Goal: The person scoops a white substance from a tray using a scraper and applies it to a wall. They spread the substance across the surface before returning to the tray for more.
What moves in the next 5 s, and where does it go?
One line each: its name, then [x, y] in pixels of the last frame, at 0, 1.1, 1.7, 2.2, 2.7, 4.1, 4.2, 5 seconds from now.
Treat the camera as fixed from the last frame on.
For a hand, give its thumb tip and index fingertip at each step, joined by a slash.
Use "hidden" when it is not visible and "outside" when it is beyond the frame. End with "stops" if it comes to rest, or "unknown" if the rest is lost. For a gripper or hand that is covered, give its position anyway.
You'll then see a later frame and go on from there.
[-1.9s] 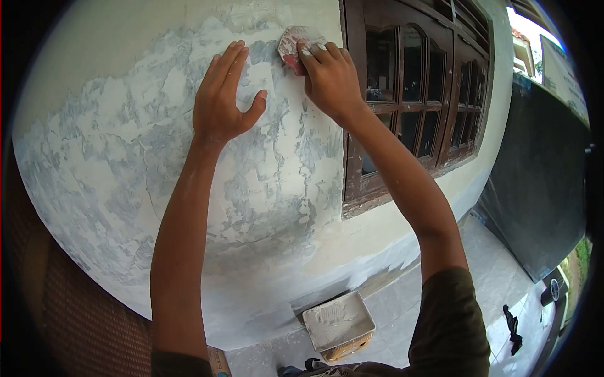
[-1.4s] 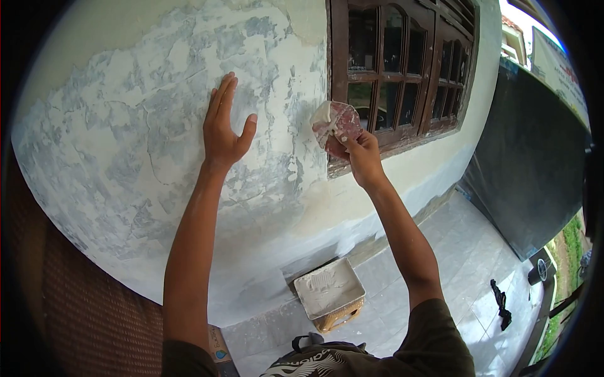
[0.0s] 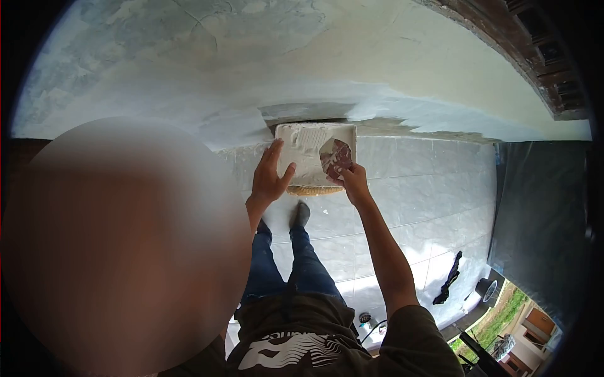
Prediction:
red plastic scraper: [336, 158] [315, 197] [338, 201] [319, 183] [316, 175] [314, 138] [312, 138] [321, 137]
left hand: [293, 164]/[280, 140] [290, 189]/[283, 175] [288, 194]/[282, 179] [285, 193]/[278, 179] [283, 191]/[277, 175] [283, 185]/[277, 169] [282, 186]/[276, 169] unknown
right hand: [336, 167]/[333, 163] [320, 206]/[319, 204] [339, 208]/[339, 208] [326, 181]/[323, 181] [322, 176]/[321, 175] [313, 143]/[312, 144] [311, 141]/[311, 141] [322, 141]/[320, 138]

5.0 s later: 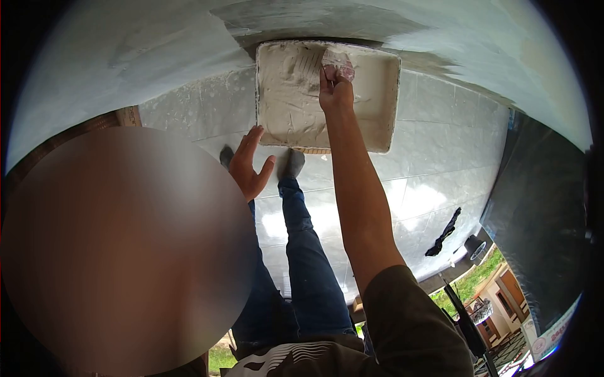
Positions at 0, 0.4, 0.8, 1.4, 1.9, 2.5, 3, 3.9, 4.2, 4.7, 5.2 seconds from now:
red plastic scraper: [337, 65] [328, 62] [315, 65] [372, 143] hidden hidden hidden hidden hidden hidden hidden
right hand: [338, 72]/[334, 67] [330, 71]/[325, 67] [321, 79]/[316, 75] [378, 164]/[373, 154] unknown

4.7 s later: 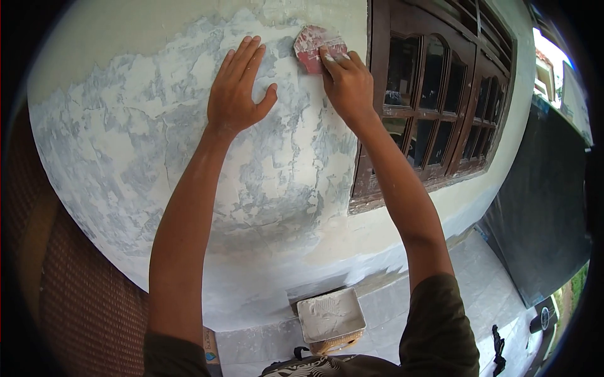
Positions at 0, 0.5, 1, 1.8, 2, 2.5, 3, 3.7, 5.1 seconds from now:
red plastic scraper: [319, 49] [331, 60] [322, 98] [342, 47] [338, 66] [350, 51] [355, 45] [341, 58] [322, 97]
right hand: [329, 70]/[321, 51] [338, 83]/[333, 61] [329, 121]/[323, 99] [348, 68]/[346, 48] [343, 88]/[340, 67] [355, 73]/[353, 52] [357, 70]/[356, 49] [348, 80]/[346, 58] [333, 118]/[325, 97]

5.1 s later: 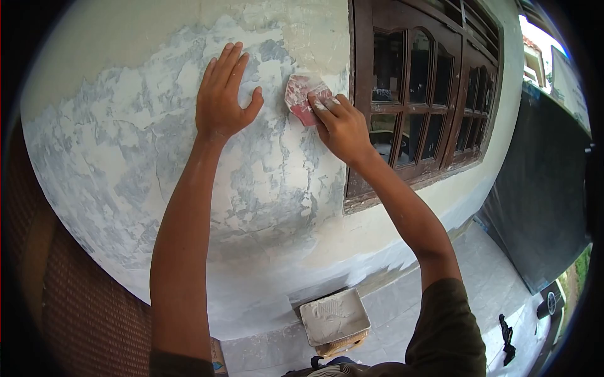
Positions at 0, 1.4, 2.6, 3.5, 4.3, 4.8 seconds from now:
red plastic scraper: [308, 98] [331, 54] [315, 58] [327, 71] [329, 67] [325, 60]
right hand: [320, 118]/[310, 97] [337, 74]/[334, 56] [321, 82]/[315, 61] [328, 93]/[328, 70] [334, 91]/[329, 67] [333, 83]/[328, 66]

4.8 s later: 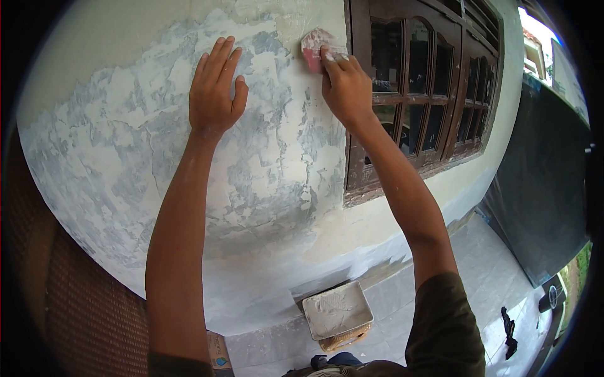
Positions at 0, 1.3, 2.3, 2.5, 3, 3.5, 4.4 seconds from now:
red plastic scraper: [321, 50] [274, 118] [306, 63] [299, 115] [299, 79] [314, 43] [319, 59]
right hand: [329, 73]/[324, 57] [292, 134]/[276, 113] [317, 88]/[306, 64] [312, 136]/[295, 113] [312, 103]/[298, 74] [327, 62]/[317, 38] [329, 81]/[322, 58]

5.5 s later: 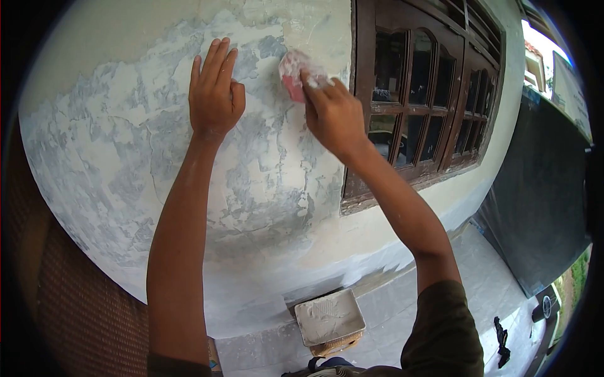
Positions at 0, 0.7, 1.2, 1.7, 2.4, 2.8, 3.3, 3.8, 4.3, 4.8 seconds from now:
red plastic scraper: [299, 75] [315, 26] [299, 46] [309, 190] [359, 281] [352, 307] [342, 317] [335, 321] [325, 309] [319, 308]
right hand: [314, 100]/[306, 82] [320, 53]/[314, 35] [310, 78]/[301, 57] [321, 208]/[312, 194] [363, 285]/[357, 284] [353, 310]/[350, 309] [343, 318]/[342, 317] [334, 322]/[334, 323] [324, 311]/[324, 311] [318, 311]/[316, 309]

